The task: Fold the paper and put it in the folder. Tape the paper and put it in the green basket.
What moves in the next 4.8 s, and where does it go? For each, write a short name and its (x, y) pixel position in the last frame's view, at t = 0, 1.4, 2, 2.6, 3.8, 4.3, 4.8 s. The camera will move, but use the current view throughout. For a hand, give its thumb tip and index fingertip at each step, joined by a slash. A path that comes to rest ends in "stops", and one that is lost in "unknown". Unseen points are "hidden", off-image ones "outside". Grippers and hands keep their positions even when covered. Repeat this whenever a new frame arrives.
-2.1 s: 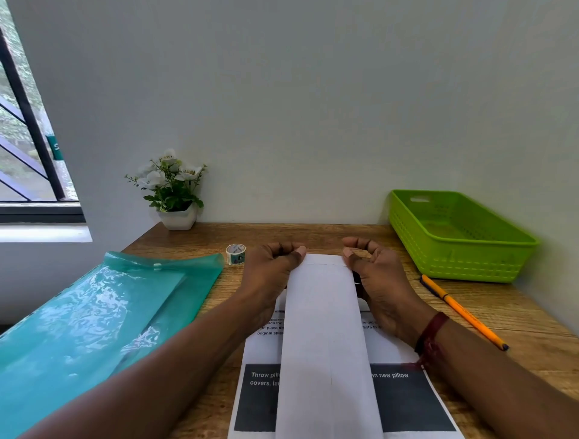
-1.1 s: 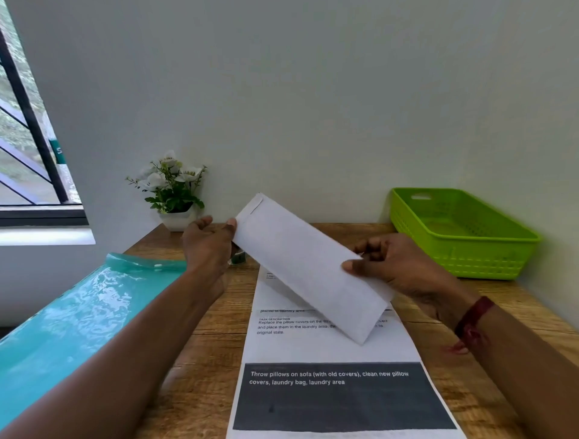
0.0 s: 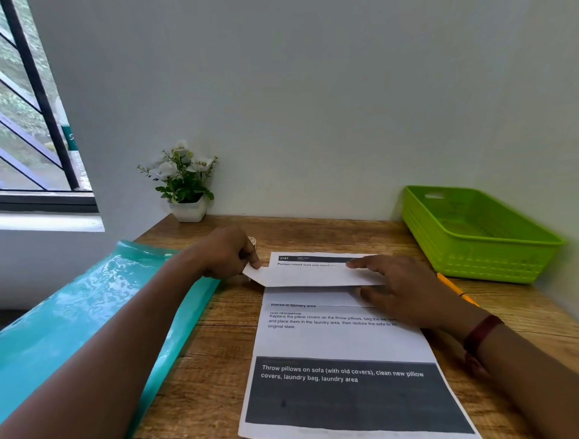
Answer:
white envelope: (318, 276) (328, 285) (322, 285) stops
small patterned tape roll: (252, 242) (252, 242) (252, 242) hidden (329, 245) (331, 247) (332, 249)
left hand: (247, 264)/(262, 262) (318, 291)/(317, 263) (312, 287)/(307, 259) (260, 245)/(254, 239) (328, 259)/(325, 254) (338, 261)/(332, 258) (339, 264)/(329, 254)
right hand: (356, 288)/(346, 262) (337, 292)/(343, 262) (337, 290)/(345, 260) (347, 269)/(349, 259) (344, 253)/(343, 239) (342, 259)/(344, 250) (344, 257)/(344, 260)

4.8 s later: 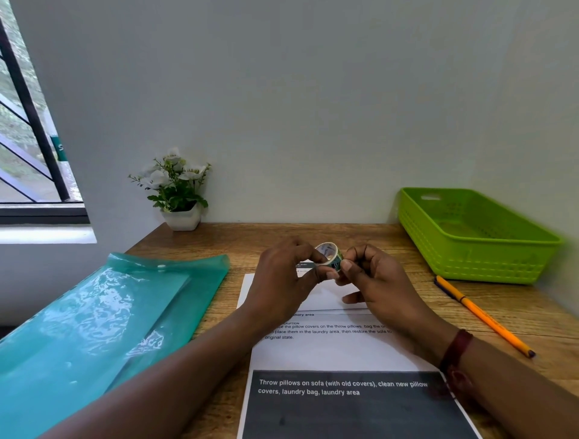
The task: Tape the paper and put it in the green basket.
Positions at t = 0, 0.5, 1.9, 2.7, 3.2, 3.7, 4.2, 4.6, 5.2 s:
small patterned tape roll: (328, 255) (326, 258) (326, 262) (319, 267) (317, 267) (295, 245) (249, 238) (245, 248) (242, 248)
teal stamp-like piece of tape: hidden hidden hidden (334, 264) (329, 266) (338, 260) (344, 260) (375, 255) (389, 267)
left hand: (337, 271)/(326, 261) (333, 269)/(325, 262) (325, 262)/(322, 268) (317, 260)/(316, 269) (310, 255)/(312, 267) (286, 239)/(290, 246) (240, 247)/(244, 241) (235, 256)/(242, 248) (302, 243)/(298, 229)
right hand: (342, 263)/(341, 266) (340, 265)/(339, 269) (337, 263)/(341, 265) (340, 263)/(344, 252) (340, 263)/(339, 260) (345, 262)/(343, 253) (354, 259)/(356, 255) (385, 248)/(380, 250) (395, 261)/(386, 264)

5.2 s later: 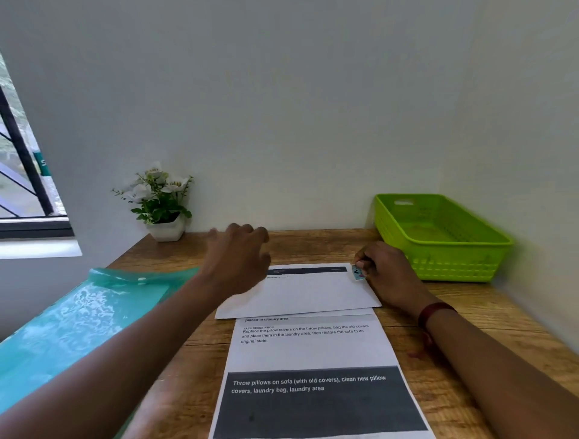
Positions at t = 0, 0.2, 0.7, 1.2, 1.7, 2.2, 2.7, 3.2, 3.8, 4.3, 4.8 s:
teal stamp-like piece of tape: (357, 272) (358, 274) (357, 275) (356, 276) (358, 276) (357, 275) (357, 275) (357, 275) (343, 267) (342, 268) (351, 255)
left hand: (276, 252)/(273, 238) (332, 273)/(327, 268) (350, 282)/(349, 269) (350, 283)/(356, 270) (353, 285)/(355, 276) (350, 283)/(357, 282) (281, 242)/(277, 246) (273, 266)/(258, 265) (285, 257)/(253, 282) (274, 258)/(247, 279) (285, 251)/(263, 272)
right hand: (366, 265)/(357, 268) (366, 265)/(357, 268) (364, 265)/(355, 269) (364, 269)/(353, 268) (368, 268)/(355, 268) (376, 275)/(363, 283) (328, 291)/(312, 296) (297, 312)/(291, 294) (299, 317)/(293, 301) (299, 316)/(293, 300) (309, 295)/(304, 289)

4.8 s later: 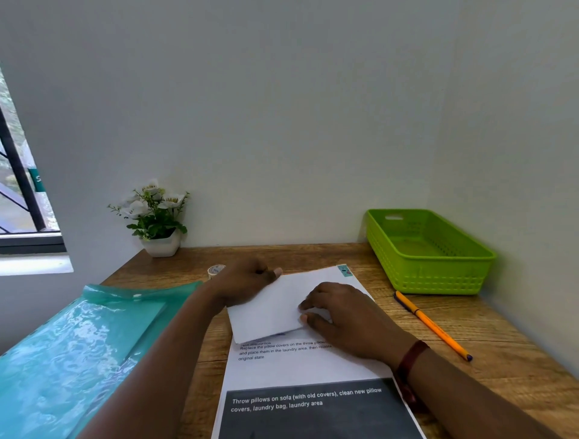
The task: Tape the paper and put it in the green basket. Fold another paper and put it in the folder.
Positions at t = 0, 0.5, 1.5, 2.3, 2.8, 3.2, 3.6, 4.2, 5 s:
white envelope: (294, 300) (303, 261) (358, 228) (422, 226) (426, 251) stops
teal stamp-like piece of tape: (345, 271) (303, 215) (341, 177) (397, 205) hidden hidden hidden hidden hidden
left hand: (280, 267)/(259, 288) (270, 237)/(283, 260) (338, 228)/(336, 235) (416, 232)/(412, 238) (409, 242)/(406, 243) (402, 234)/(396, 231) (363, 248)/(360, 244) (291, 283)/(283, 265) (290, 304)/(268, 266)
right hand: (305, 310)/(299, 304) (330, 272)/(320, 285) (383, 239)/(379, 264) (460, 229)/(456, 237) (454, 230)/(457, 253) (455, 216)/(456, 241) (384, 243)/(385, 236) (334, 295)/(331, 272) (320, 306)/(328, 265)

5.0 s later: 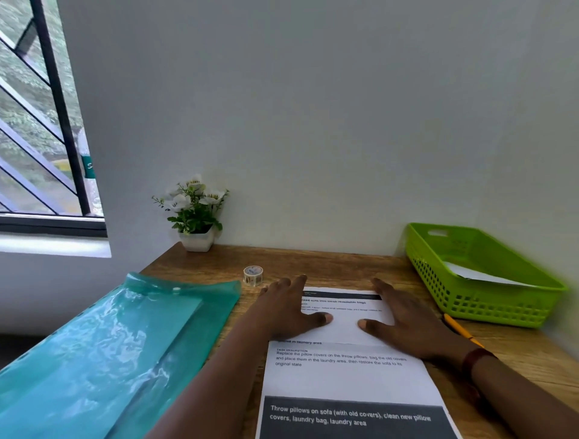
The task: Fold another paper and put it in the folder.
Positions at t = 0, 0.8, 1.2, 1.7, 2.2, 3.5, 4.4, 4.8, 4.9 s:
printed paper sheet with dark text box: (344, 364) (344, 364) (344, 364) (344, 364) (344, 364) (335, 365) (339, 366) (340, 358) (339, 351)
left hand: (330, 315)/(306, 271) (320, 309)/(313, 296) (335, 335)/(325, 301) (335, 337)/(332, 303) (335, 337)/(335, 306) (287, 321)/(305, 309) (300, 332)/(306, 300) (300, 328)/(303, 292) (298, 318)/(300, 287)
right hand: (364, 321)/(370, 277) (367, 322)/(357, 308) (368, 319)/(360, 312) (359, 344)/(350, 314) (359, 339)/(351, 317) (387, 325)/(367, 317) (367, 333)/(360, 299) (372, 323)/(367, 290) (376, 315)/(373, 289)

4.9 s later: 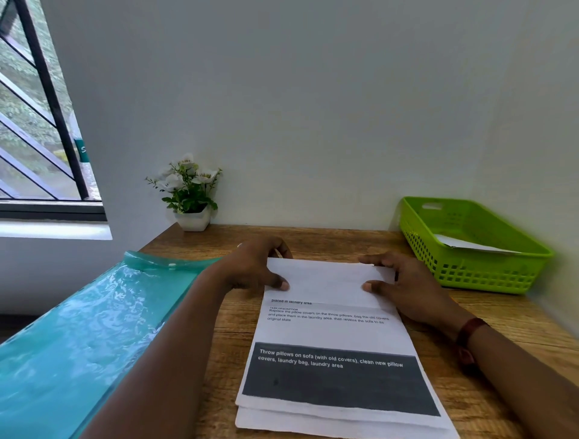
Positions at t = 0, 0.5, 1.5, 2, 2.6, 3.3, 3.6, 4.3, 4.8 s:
printed paper sheet with dark text box: (333, 322) (329, 300) (324, 315) (327, 310) (332, 309) (331, 292) (332, 280) (328, 281) (324, 291)
left hand: (288, 289)/(290, 260) (282, 264)/(285, 262) (321, 305)/(319, 275) (307, 298)/(301, 266) (309, 303)/(299, 270) (294, 266)/(293, 255) (289, 254)/(290, 252) (300, 289)/(300, 273) (330, 304)/(322, 272)
right hand: (364, 284)/(361, 260) (374, 269)/(370, 263) (331, 320)/(321, 280) (349, 302)/(344, 275) (353, 301)/(346, 266) (364, 281)/(362, 251) (372, 266)/(369, 252) (361, 289)/(348, 274) (334, 317)/(325, 277)

